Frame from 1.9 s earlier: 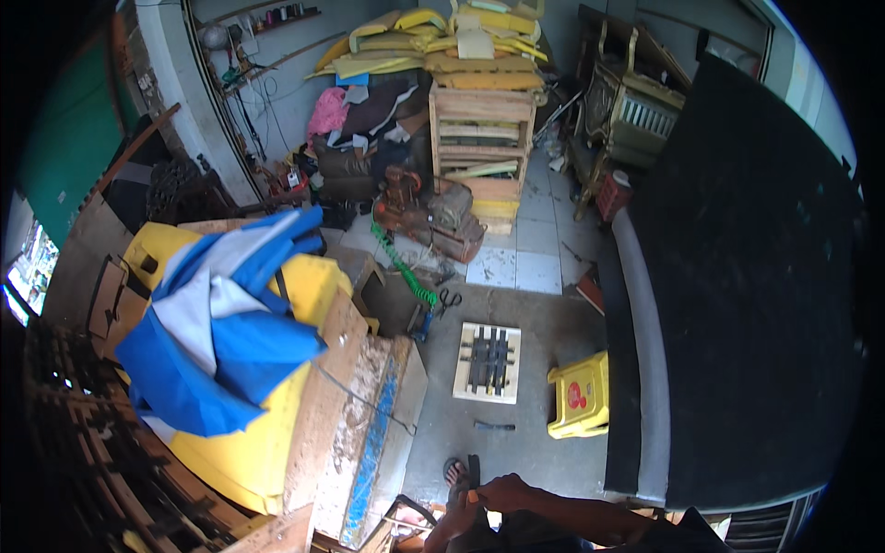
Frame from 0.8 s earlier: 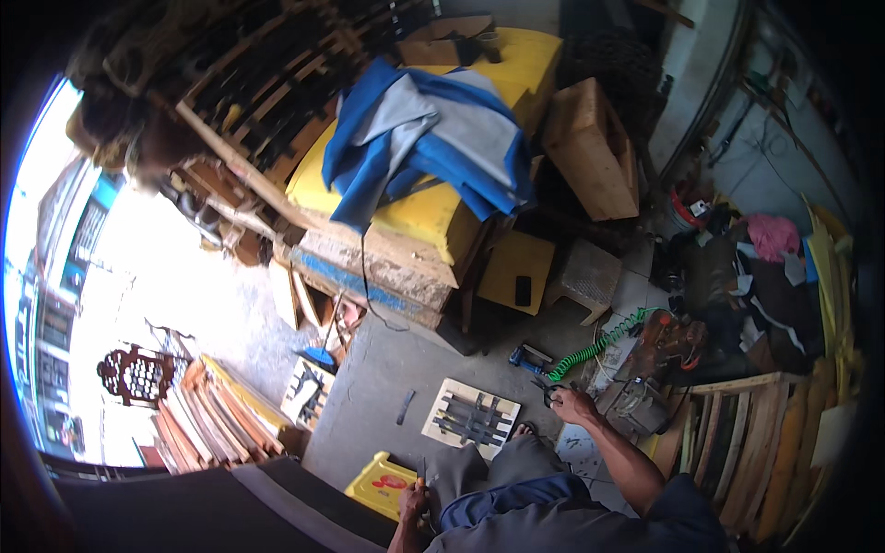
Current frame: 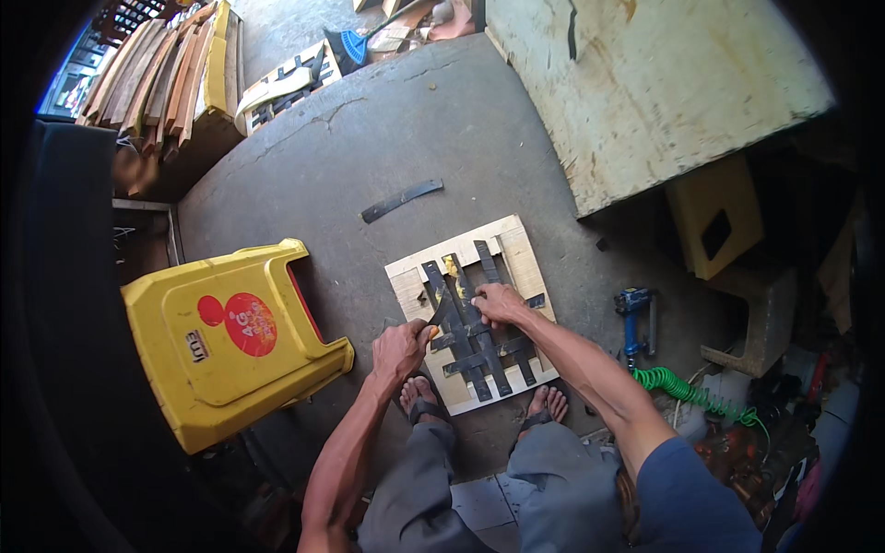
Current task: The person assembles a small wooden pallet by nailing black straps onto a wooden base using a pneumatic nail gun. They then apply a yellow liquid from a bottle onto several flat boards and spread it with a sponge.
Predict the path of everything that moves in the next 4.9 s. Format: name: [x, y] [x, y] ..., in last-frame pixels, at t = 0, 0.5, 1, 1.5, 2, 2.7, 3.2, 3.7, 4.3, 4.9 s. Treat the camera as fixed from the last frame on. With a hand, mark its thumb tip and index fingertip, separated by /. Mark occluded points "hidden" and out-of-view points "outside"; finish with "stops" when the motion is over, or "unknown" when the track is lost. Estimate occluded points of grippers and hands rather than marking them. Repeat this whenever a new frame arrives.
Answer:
wooden frame with black webbing: [473, 315] [473, 315] [473, 315] [498, 298] stops
long black rubber strap: [440, 312] [433, 299] [373, 305] [434, 264] [454, 268] [458, 268] [461, 268] [452, 266] [432, 267] [447, 267]
blue pneumatic nail gun: [635, 318] [635, 318] [635, 318] [635, 318] [629, 305] [584, 270] [579, 267] [537, 266] [467, 269] [551, 274]
left hand: [432, 330]/[424, 335] [439, 307]/[422, 312] [447, 301]/[426, 299] [513, 294]/[509, 264] [545, 301]/[543, 268] unknown
right hand: [473, 302]/[476, 304] [466, 281]/[461, 280] [479, 283]/[484, 281] [545, 256]/[549, 253] [620, 319]/[644, 294] [592, 281]/[590, 272] [589, 278]/[586, 270] [545, 283]/[545, 272] [480, 280]/[484, 271] [560, 288]/[560, 276]

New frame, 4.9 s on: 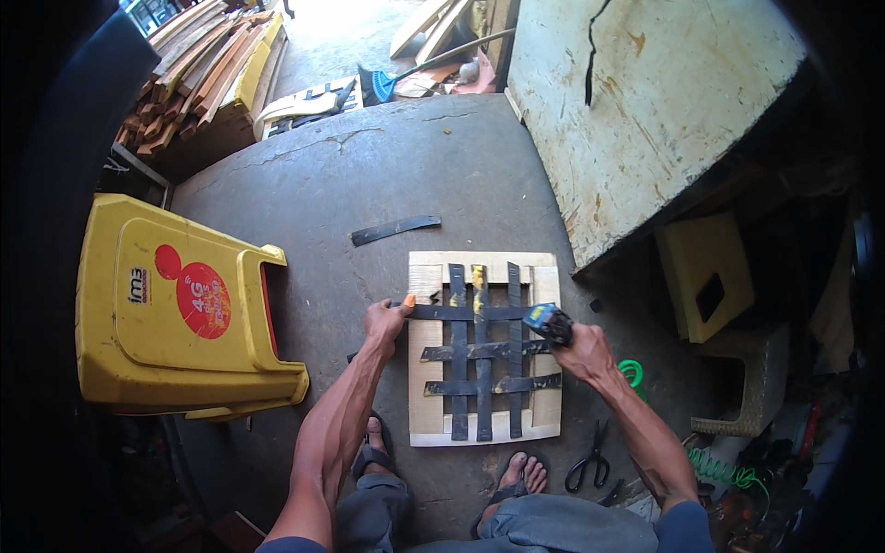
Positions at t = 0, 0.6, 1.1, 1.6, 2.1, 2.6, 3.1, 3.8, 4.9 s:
wooden frame with black webbing: [484, 348] [502, 319] [504, 319] [500, 318] [503, 320] [504, 318] [525, 317] [539, 314] [498, 308]
long black rubber strap: [436, 312] [451, 326] [449, 330] [443, 344] [456, 336] [467, 318] [486, 296] [491, 299] [486, 281]
short black rubber strap: [396, 228] [396, 228] [396, 228] [396, 228] [396, 228] [396, 228] [396, 228] [396, 228] [416, 222]
blue pneumatic nail gun: [550, 325] [613, 351] [535, 353] [462, 343] [615, 360] [637, 391] stops
black scissors: [590, 459] [590, 459] [590, 459] [590, 459] [590, 459] [587, 459] [580, 470] [602, 460] [591, 420]
left hand: [408, 307]/[385, 299] [428, 351]/[426, 364] [432, 354]/[423, 372] [435, 357]/[429, 360] [438, 377]/[420, 362] [456, 356]/[443, 346] [475, 329]/[463, 310] [516, 301]/[503, 278] [409, 226]/[393, 215]
right hand: [558, 343]/[559, 332] [605, 368]/[605, 360] [544, 368]/[545, 361] [480, 356]/[484, 348] [611, 373]/[621, 355] [572, 476]/[598, 453] [566, 483]/[590, 463] [584, 463]/[616, 437] [574, 438]/[607, 432]

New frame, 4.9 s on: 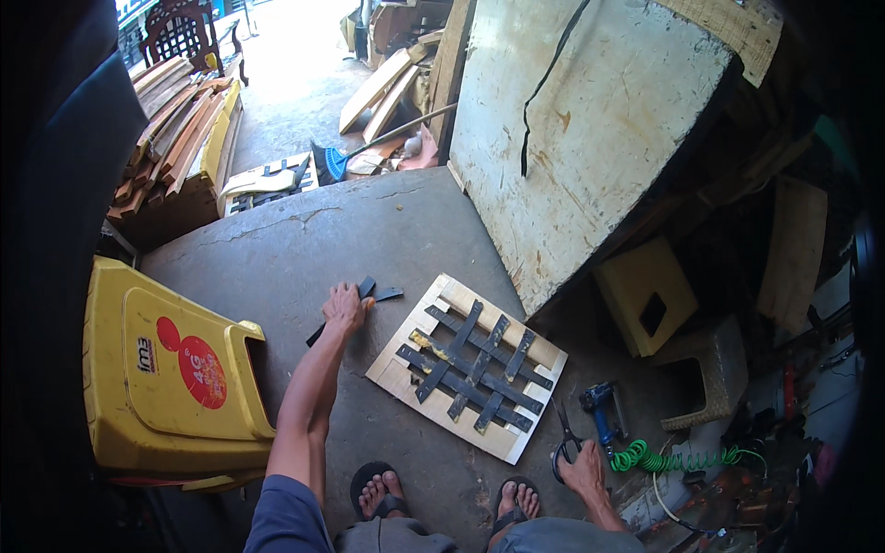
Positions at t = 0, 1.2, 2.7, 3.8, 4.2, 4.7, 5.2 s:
black scissors: [566, 440] [620, 489] [620, 489] hidden hidden hidden hidden
black phone: [651, 314] [659, 314] [733, 367] stops
yellow foam sheet: [647, 293] [647, 293] [643, 294] [730, 363] [451, 337] [413, 362] [459, 335]
yellow foam sheet: hidden hidden hidden hidden [389, 435] [355, 427] [386, 408]
left hand: [374, 300]/[358, 291] [390, 466]/[395, 464] [508, 549]/[492, 520] [486, 513]/[490, 448] [325, 387]/[370, 366] [327, 415]/[322, 414] [353, 462]/[335, 463]
right hand: [554, 462]/[583, 450] [632, 314]/[654, 318] [647, 333]/[637, 330] [684, 459]/[711, 393] [521, 519]/[527, 446] [504, 366]/[530, 339] [566, 420]/[568, 393]

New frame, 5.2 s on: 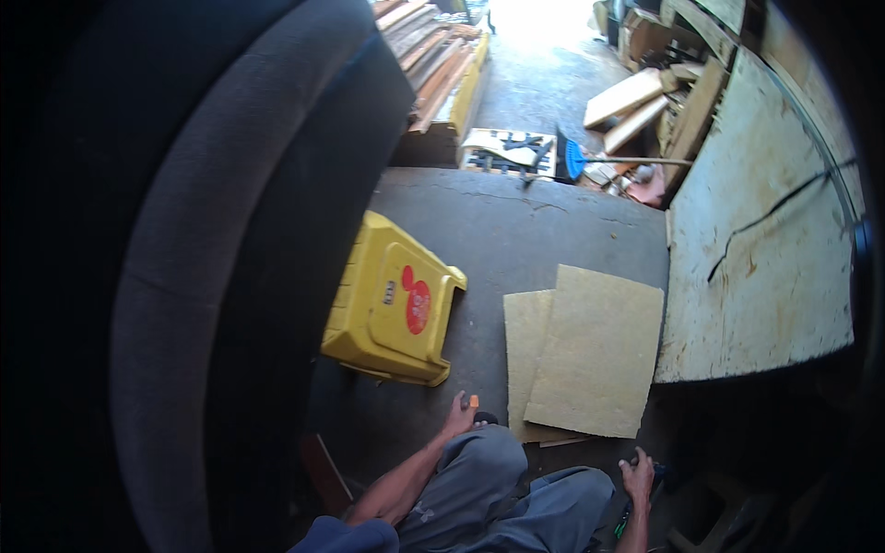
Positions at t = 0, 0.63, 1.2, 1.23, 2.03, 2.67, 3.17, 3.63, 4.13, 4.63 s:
left hand: [476, 400]/[462, 392] outside outside outside [265, 524]/[270, 527] [277, 459]/[278, 458] outside outside unknown
right hand: [622, 466]/[639, 449] [652, 470]/[651, 458] outside outside outside outside outside unknown

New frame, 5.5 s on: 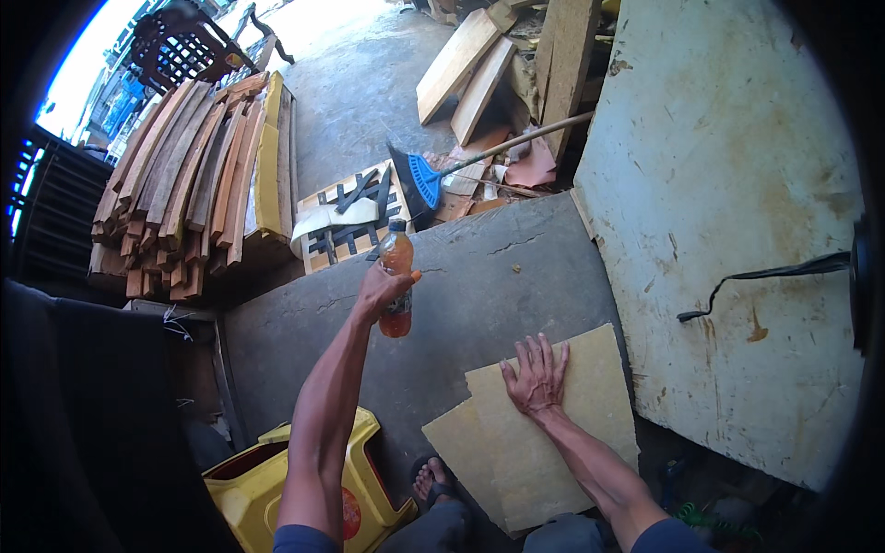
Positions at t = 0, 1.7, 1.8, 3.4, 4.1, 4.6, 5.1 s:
plastic bottle of yellow glue: [396, 281] [351, 305] [356, 314] [399, 324] [393, 328] [381, 379] [391, 404]
long white foam strip: [336, 216] [336, 216] [336, 216] [310, 233] [386, 280] [463, 374] [567, 456]
left hand: [415, 278]/[400, 274] [365, 294]/[340, 285] [370, 304]/[346, 297] [417, 326]/[379, 318] [418, 344]/[387, 343] [415, 391]/[387, 380] [599, 464]/[580, 462]
right hand: [507, 364]/[520, 344] [506, 365]/[512, 361] [502, 359]/[507, 356] [353, 241]/[361, 222] [538, 349]/[548, 353] [527, 437]/[545, 432] [570, 500]/[579, 490]

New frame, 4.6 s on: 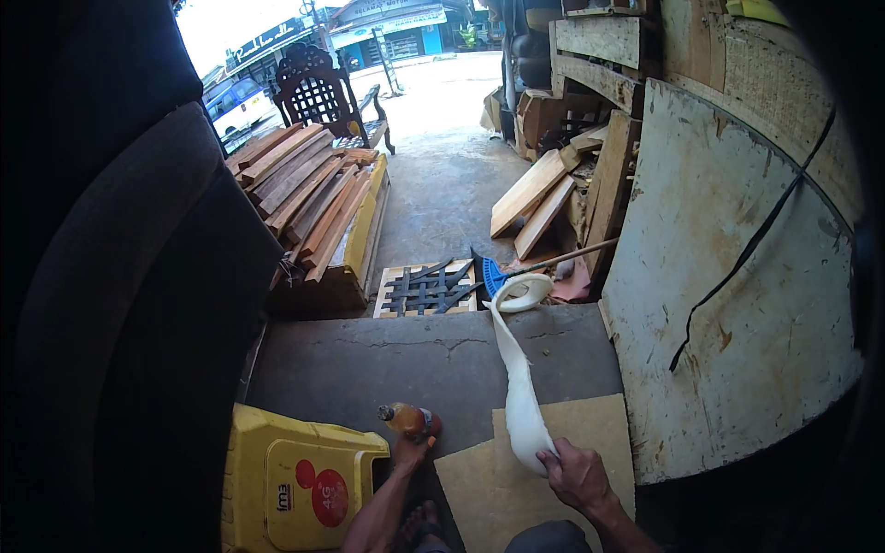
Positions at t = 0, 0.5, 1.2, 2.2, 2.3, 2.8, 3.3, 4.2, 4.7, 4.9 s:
yellow foam sheet: [564, 470] [564, 470] [564, 470] [548, 491] [556, 489] [583, 485] [601, 482] [601, 477] stops
long white foam strip: [513, 353] [567, 416] [528, 323] [494, 343] stops
small white foam sponge piece: hidden hidden outside [623, 545] [630, 542] [652, 536] outside outside [620, 552] outside
left hand: [438, 440]/[414, 428] [603, 489]/[584, 498] [598, 352]/[597, 318] [474, 500]/[480, 480] [479, 508]/[495, 486] [567, 538]/[566, 494] [610, 544]/[609, 501] outside outside outside
right hand: [542, 456]/[557, 459] [572, 525]/[580, 524] outside [610, 544]/[621, 538] [619, 540]/[627, 534] [638, 543]/[645, 535] outside outside outside outside

